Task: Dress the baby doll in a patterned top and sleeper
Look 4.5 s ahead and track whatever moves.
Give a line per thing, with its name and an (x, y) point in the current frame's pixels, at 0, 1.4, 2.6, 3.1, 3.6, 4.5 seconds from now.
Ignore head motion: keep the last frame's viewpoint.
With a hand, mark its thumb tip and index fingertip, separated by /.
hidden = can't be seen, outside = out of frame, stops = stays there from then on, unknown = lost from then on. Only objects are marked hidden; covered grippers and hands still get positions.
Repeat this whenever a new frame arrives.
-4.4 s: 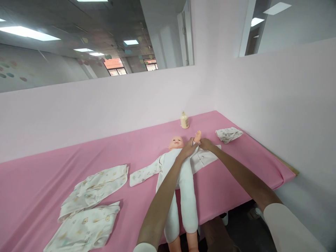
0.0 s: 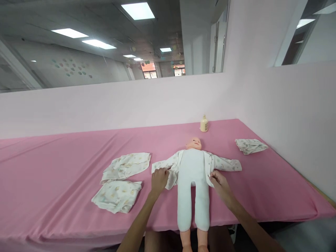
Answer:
left hand: (166, 172)/(168, 178) (186, 182)/(184, 174) (185, 152)/(186, 154) (185, 151)/(186, 153) (186, 152)/(188, 151) (191, 152)/(191, 153)
right hand: (210, 177)/(213, 182) (210, 195)/(203, 189) (200, 148)/(199, 150) (199, 153)/(200, 155) (198, 150)/(197, 153) (194, 151)/(194, 153)

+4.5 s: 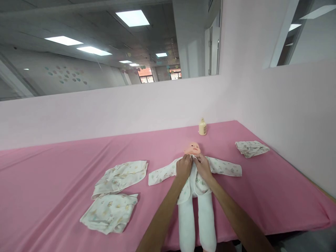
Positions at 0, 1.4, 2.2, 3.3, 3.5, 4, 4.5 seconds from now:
left hand: (190, 158)/(190, 159) (189, 160)/(192, 159) (191, 159)/(192, 164) (191, 158)/(190, 161) (190, 165)/(189, 160) (186, 165)/(188, 161) (186, 168)/(190, 166)
right hand: (194, 157)/(194, 159) (198, 159)/(196, 159) (195, 166)/(190, 165) (195, 165)/(190, 159) (196, 164)/(193, 161) (200, 166)/(196, 163) (199, 167)/(197, 169)

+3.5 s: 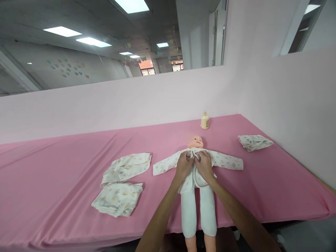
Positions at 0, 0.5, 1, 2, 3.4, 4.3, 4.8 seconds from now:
left hand: (192, 157)/(191, 152) (188, 157)/(190, 153) (188, 160)/(192, 158) (195, 158)/(198, 161) (194, 160)/(198, 161) (193, 160)/(199, 158) (193, 156)/(193, 162)
right hand: (197, 157)/(194, 154) (201, 158)/(197, 155) (201, 159)/(198, 161) (201, 157)/(197, 156) (199, 157)/(195, 157) (198, 159)/(192, 158) (195, 164)/(192, 160)

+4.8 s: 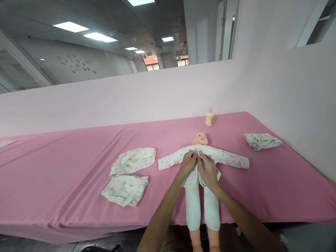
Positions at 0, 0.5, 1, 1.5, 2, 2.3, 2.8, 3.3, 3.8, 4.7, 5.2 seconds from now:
left hand: (198, 152)/(197, 159) (199, 153)/(198, 157) (193, 175)/(198, 171) (191, 170)/(196, 172) (193, 168)/(196, 171) (194, 168)/(197, 168) (195, 169)/(198, 167) (196, 169)/(199, 168) (196, 167)/(201, 169) (194, 189)/(196, 177) (180, 172)/(183, 173)
right hand: (200, 160)/(196, 156) (197, 163)/(198, 154) (204, 174)/(201, 166) (206, 170)/(203, 172) (204, 168)/(202, 171) (203, 166)/(199, 167) (202, 167)/(198, 167) (201, 165)/(198, 164) (202, 169)/(197, 167) (205, 188)/(202, 179) (215, 163)/(218, 170)

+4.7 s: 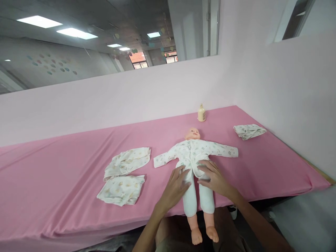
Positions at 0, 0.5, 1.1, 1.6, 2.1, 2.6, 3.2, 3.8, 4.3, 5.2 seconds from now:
white patterned long-sleeved baby top: (194, 154) (194, 153) (196, 148) (197, 146) (199, 145) (178, 156) stops
white patterned baby pants: (249, 131) (249, 131) (249, 131) (249, 131) (250, 129) (239, 126) (217, 167) (204, 168) (205, 168) (202, 179)
left hand: (189, 181)/(190, 170) (175, 167)/(178, 168) (175, 162)/(176, 159) (177, 152)/(175, 155) (188, 150)/(187, 147) (187, 154)/(187, 153) (203, 145)/(201, 141) (186, 136)/(187, 137) (184, 135)/(181, 138) (182, 132)/(179, 141)
right hand: (199, 178)/(196, 171) (207, 155)/(210, 161) (211, 159)/(211, 160) (212, 154)/(211, 156) (244, 137)/(243, 134) (242, 126)/(243, 130) (213, 142)/(209, 146) (218, 152)/(215, 135) (219, 147)/(211, 148) (226, 125)/(223, 129)

